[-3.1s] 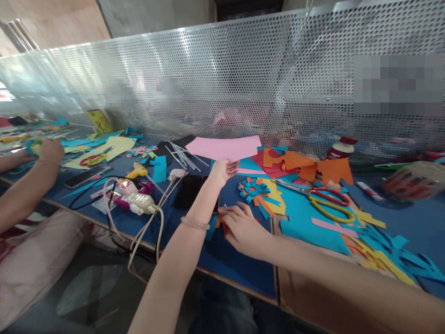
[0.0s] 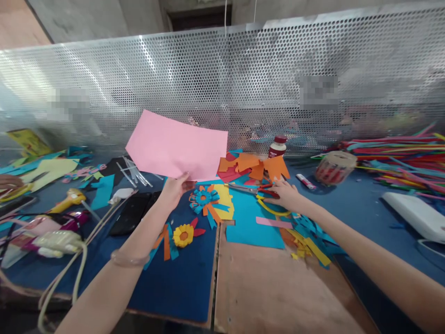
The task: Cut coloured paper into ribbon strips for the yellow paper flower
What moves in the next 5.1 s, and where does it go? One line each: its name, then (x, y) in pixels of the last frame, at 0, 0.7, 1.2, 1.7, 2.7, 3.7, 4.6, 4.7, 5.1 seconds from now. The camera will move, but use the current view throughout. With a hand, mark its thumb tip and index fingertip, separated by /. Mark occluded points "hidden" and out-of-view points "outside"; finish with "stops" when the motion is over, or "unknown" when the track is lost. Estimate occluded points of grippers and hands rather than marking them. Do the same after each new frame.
large pink paper sheet: (178, 148) (178, 151) (178, 151) (176, 153) (185, 175) stops
pink paper strip: (274, 223) (266, 221) (270, 226) (243, 249) (245, 314) stops
left hand: (192, 174)/(190, 173) (192, 174)/(192, 174) (190, 173)/(190, 174) (187, 173)/(187, 172) (192, 175)/(195, 178) (273, 265)/(281, 265) (264, 225)/(264, 223) (264, 225)/(264, 223) (263, 225)/(269, 226)
right hand: (264, 198)/(266, 192) (262, 224)/(270, 223) (265, 242)/(258, 230) (265, 283)/(239, 269) (268, 240)/(259, 231) (276, 240)/(264, 233) unknown

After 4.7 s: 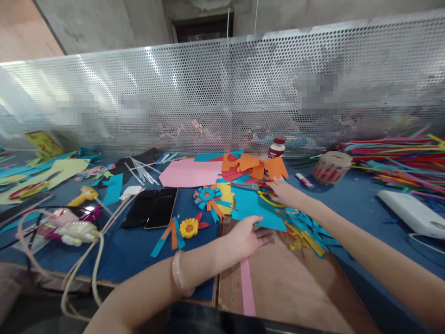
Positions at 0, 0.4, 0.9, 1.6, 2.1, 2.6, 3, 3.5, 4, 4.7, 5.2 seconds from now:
red and yellow handled scissors: (263, 190) (263, 190) (264, 186) (259, 192) (255, 195) stops
blue paper sheet: (255, 208) (254, 210) (253, 205) (244, 199) (243, 202) stops
left hand: (263, 218)/(264, 216) (263, 218)/(268, 218) (261, 218)/(268, 220) (255, 204)/(288, 226) (265, 215)/(285, 235) (268, 216)/(285, 239) (266, 212)/(287, 237) (269, 214)/(288, 237) (272, 215)/(289, 238) (269, 214)/(287, 239) (266, 213)/(287, 238)
right hand: (271, 194)/(265, 184) (271, 194)/(264, 183) (275, 192)/(270, 181) (267, 201)/(262, 201) (260, 206)/(268, 204) (259, 207)/(270, 202) stops

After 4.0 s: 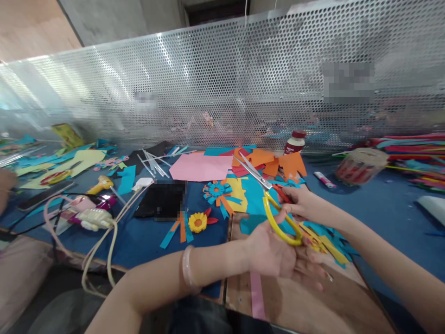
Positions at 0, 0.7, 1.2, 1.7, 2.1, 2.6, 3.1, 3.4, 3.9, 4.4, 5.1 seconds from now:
red and yellow handled scissors: (271, 195) (271, 195) (270, 195) (270, 195) (271, 194) (310, 167) (305, 180) (300, 182) (287, 189) (283, 190) (283, 191)
blue paper sheet: (255, 201) (255, 201) (255, 201) (255, 201) (255, 201) (255, 201) (267, 204) (266, 204) (263, 202) (262, 201) (260, 201)
left hand: (287, 216)/(308, 244) (284, 215)/(305, 244) (282, 214)/(306, 244) (286, 223)/(322, 247) (281, 210)/(309, 242) (267, 237)/(267, 213) (270, 234)/(266, 227) (267, 235)/(266, 226) (266, 232)/(269, 224) stops
right hand: (274, 208)/(289, 202) (274, 207)/(289, 203) (273, 207)/(288, 204) (273, 208)/(286, 205) (273, 204)/(287, 202) (308, 167)/(303, 178) (294, 193)/(286, 186) (286, 194)/(280, 188) (279, 201)/(279, 199) (277, 203)/(277, 202) (277, 204)/(274, 202)

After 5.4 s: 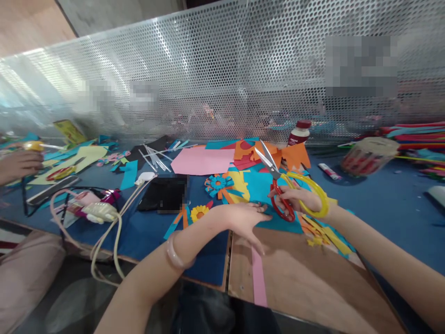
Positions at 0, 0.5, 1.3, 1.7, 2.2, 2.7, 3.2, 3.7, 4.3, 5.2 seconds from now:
pink paper strip: (259, 276) (259, 261) (260, 264) (259, 264) (258, 264) (260, 263) (262, 263) (265, 200) (242, 165) (227, 146)
red and yellow handled scissors: (284, 183) (283, 183) (284, 182) (284, 182) (283, 182) (284, 183) (285, 183) (285, 183) (283, 184) (270, 201)
left hand: (264, 252)/(274, 218) (264, 239)/(264, 218) (265, 261)/(254, 234) (266, 259)/(261, 235) (263, 260)/(258, 239) (267, 261)/(258, 238) (267, 260)/(258, 238) (265, 193)/(259, 191) (243, 161)/(240, 164) (232, 150)/(228, 152)
right hand: (279, 197)/(276, 193) (279, 196)/(276, 192) (279, 195)/(278, 193) (279, 196)/(278, 194) (279, 196)/(276, 193) (279, 196)/(275, 193) (278, 195)/(277, 194) (279, 193)/(277, 196) (276, 198)/(275, 199) (261, 213)/(267, 215)

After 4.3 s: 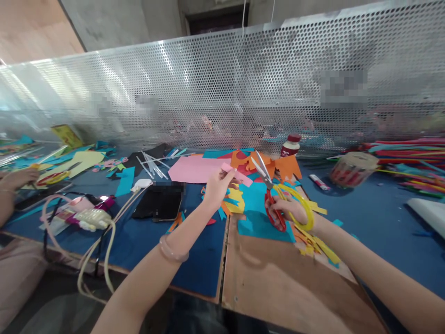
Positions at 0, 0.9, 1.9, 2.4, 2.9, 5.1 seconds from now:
pink paper strip: (237, 174) (230, 162) (229, 162) (230, 162) (232, 163) (217, 148)
red and yellow handled scissors: (275, 193) (263, 209) (264, 209) (264, 209) (264, 209) hidden
left hand: (238, 170)/(236, 173) (228, 160)/(224, 162) (229, 160)/(225, 164) (230, 161)/(225, 166) (231, 162)/(227, 165) (209, 147)/(206, 150)
right hand: (269, 206)/(269, 208) (255, 221)/(261, 222) (257, 222)/(259, 224) (257, 224)/(260, 226) (258, 223)/(265, 228) unknown

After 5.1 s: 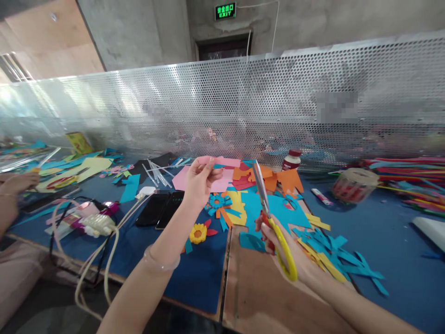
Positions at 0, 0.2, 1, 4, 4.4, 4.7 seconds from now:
pink paper strip: (222, 161) (221, 165) (228, 171) (235, 179) stops
red and yellow handled scissors: hidden (269, 218) hidden hidden hidden (266, 227)
left hand: (215, 160)/(211, 162) (214, 160)/(214, 160) (230, 171)/(220, 150) (237, 179)/(238, 161) stops

